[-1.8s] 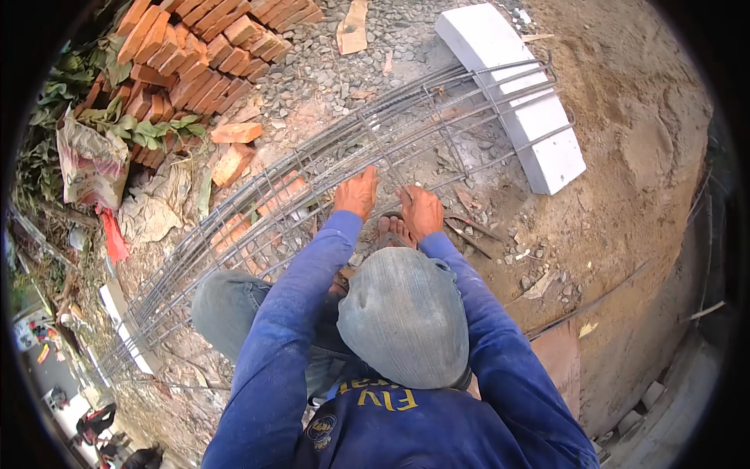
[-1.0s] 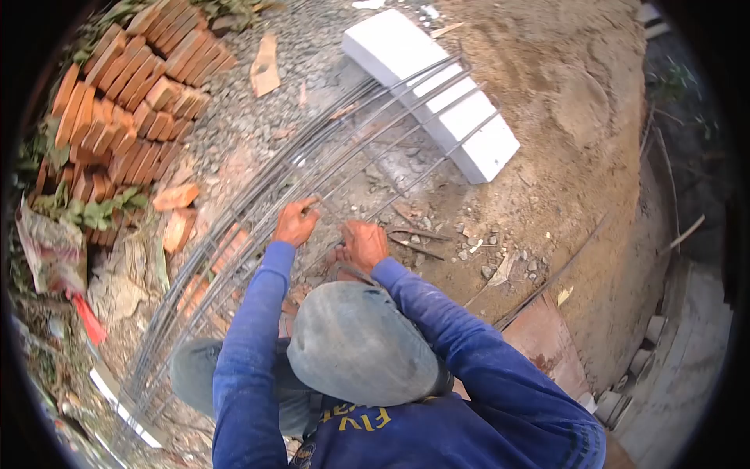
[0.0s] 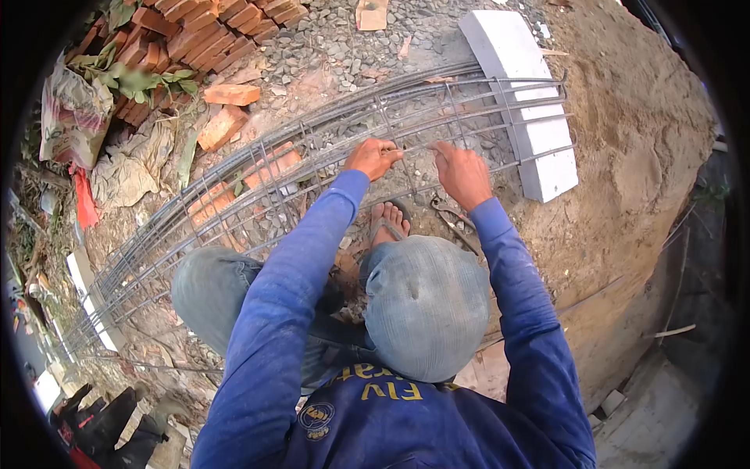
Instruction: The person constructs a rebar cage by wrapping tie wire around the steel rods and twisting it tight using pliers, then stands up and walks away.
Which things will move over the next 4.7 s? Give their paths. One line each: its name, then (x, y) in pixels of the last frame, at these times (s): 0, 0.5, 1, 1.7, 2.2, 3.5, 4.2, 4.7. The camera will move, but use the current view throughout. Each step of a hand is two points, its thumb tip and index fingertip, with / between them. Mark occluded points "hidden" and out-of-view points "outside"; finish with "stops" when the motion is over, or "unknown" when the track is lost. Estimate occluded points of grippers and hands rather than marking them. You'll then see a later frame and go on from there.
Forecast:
thin tie wire piece: (415, 148) (397, 146) hidden hidden hidden (393, 169) (397, 161) (396, 163)
right hand: (440, 155)/(437, 148) (410, 134)/(412, 130) (412, 141)/(421, 139) (413, 156)/(407, 160) (412, 152)/(413, 159) (395, 195)/(393, 179) (389, 183)/(391, 181) (384, 187)/(387, 186)

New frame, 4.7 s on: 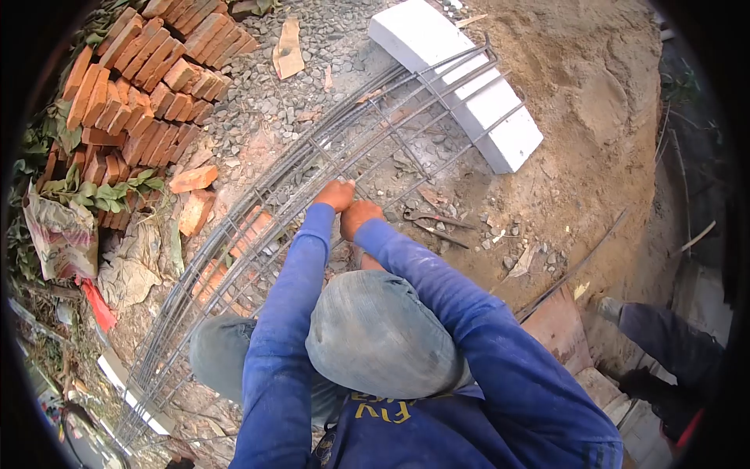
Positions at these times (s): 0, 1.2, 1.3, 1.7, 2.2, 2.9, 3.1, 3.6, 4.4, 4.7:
thin tie wire piece: (354, 192) hidden hidden hidden (330, 183) (327, 180) (317, 195) (347, 181) (364, 182) (354, 185)
left hand: (354, 181)/(348, 191) (352, 193)/(346, 190) (352, 196)/(346, 193) (352, 194)/(347, 190) (357, 187)/(357, 187) (349, 187)/(348, 190) (344, 186)/(342, 186) (351, 193)/(344, 187) stops
right hand: (349, 220)/(353, 216) (328, 177)/(334, 165) (328, 180)/(331, 169) (322, 188)/(331, 180) (320, 181)/(333, 178) (296, 165)/(328, 184) (285, 198)/(315, 204) (364, 183)/(346, 169) (378, 193)/(382, 185) (416, 190)/(401, 195)

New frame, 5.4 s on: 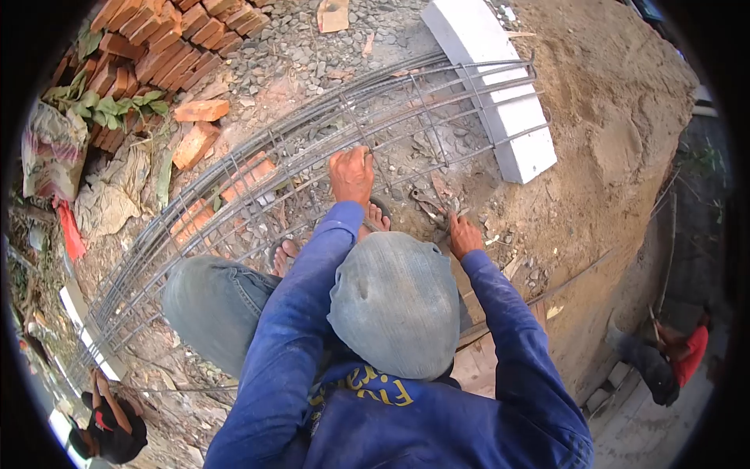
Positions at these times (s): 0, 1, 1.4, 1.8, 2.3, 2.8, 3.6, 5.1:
metal pliers: (434, 212) (403, 143) (404, 147) (413, 153) (404, 149) (407, 154) (400, 176) (411, 140)
left hand: (370, 156)/(367, 152) (360, 159)/(363, 157) (359, 160)/(362, 159) (359, 158)/(363, 153) (357, 158)/(361, 156) (360, 163)/(360, 153) (359, 161)/(354, 91) (351, 155)/(346, 95)
right hand: (449, 236)/(453, 212) (436, 142)/(397, 129) (436, 150)/(404, 139) (426, 177)/(425, 160) (420, 164)/(424, 137) (424, 171)/(423, 159) (414, 205)/(416, 184) (439, 144)/(408, 120)

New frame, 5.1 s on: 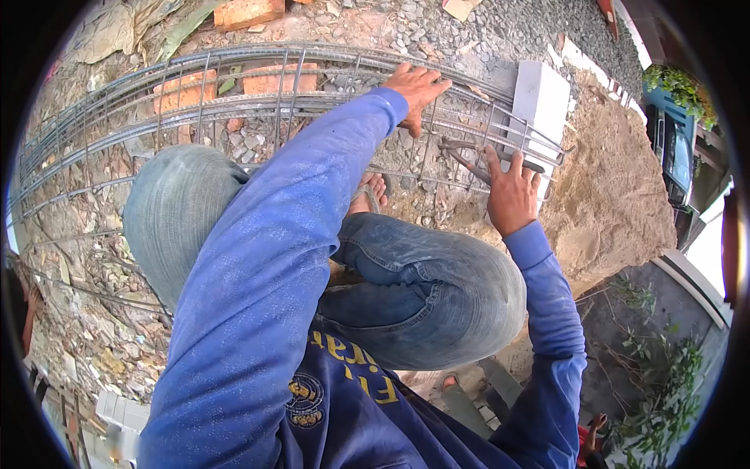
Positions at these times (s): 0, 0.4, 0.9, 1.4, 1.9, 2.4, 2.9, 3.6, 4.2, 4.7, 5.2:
metal pliers: (470, 156) (464, 149) (462, 150) (465, 150) (469, 154) (465, 161) (453, 159) (449, 162) (428, 185) (411, 200) (411, 205)
left hand: (413, 131)/(450, 82) (413, 131)/(450, 82) (413, 132)/(450, 82) (412, 131)/(449, 81) (411, 131)/(448, 82) (414, 130)/(449, 81) (415, 131)/(452, 81) (418, 132)/(453, 81) (418, 134)/(456, 84) (454, 197)/(446, 198) (447, 198)/(439, 197)
right hand: (503, 182)/(494, 148) (499, 177)/(491, 142) (497, 160)/(500, 158) (483, 167)/(495, 170) (482, 180)/(492, 156) (473, 178)/(484, 190) (479, 190)/(488, 177) (485, 189)/(489, 169) (470, 211)/(458, 218) (458, 244)/(447, 237) (464, 234)/(463, 219)

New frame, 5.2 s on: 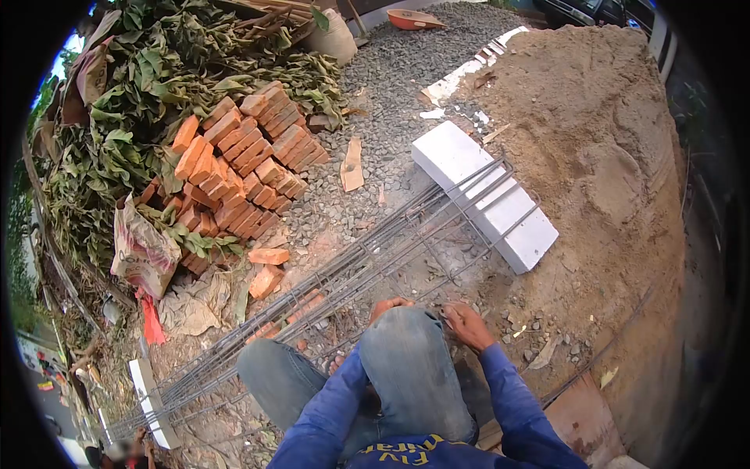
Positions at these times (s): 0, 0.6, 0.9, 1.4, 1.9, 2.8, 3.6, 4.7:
thin tie wire piece: hidden hidden hidden (422, 302) (441, 260) (425, 243) (432, 248) (431, 259)
left hand: (410, 305)/(412, 307) (394, 299)/(397, 301) (403, 312)/(409, 312) (417, 313)/(420, 314) (419, 263)/(413, 260) (426, 249)/(426, 248) (427, 236)/(427, 252) (432, 246)/(428, 250)
right hand: (447, 314)/(445, 304) (425, 313)/(422, 310) (433, 312)/(430, 305) (434, 311)/(435, 308) (466, 261)/(464, 256) (432, 233)/(437, 231) (433, 252)/(438, 257) (430, 273)/(434, 275)

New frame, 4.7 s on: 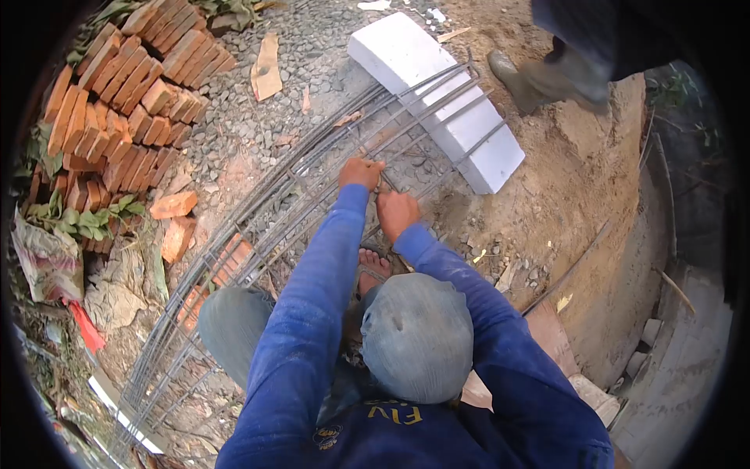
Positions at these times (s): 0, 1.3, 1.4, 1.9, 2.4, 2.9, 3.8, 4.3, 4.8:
thin tie wire piece: (382, 181) (371, 162) (367, 168) hidden hidden hidden hidden hidden hidden
left hand: (383, 164)/(376, 169) (382, 168)/(378, 173) (382, 171)/(377, 179) (381, 177)/(383, 176) (385, 175)/(377, 169) (377, 173)/(373, 166) (374, 171)/(371, 163) (373, 163)/(368, 159) (375, 153)/(373, 150)
right hand: (382, 200)/(387, 202) (384, 156)/(387, 156) (370, 160)/(377, 156) (366, 153)/(367, 150) (380, 143)/(383, 143) (392, 145)/(396, 143) (377, 159)/(375, 161) (386, 155)/(384, 149) (372, 166)/(365, 165)

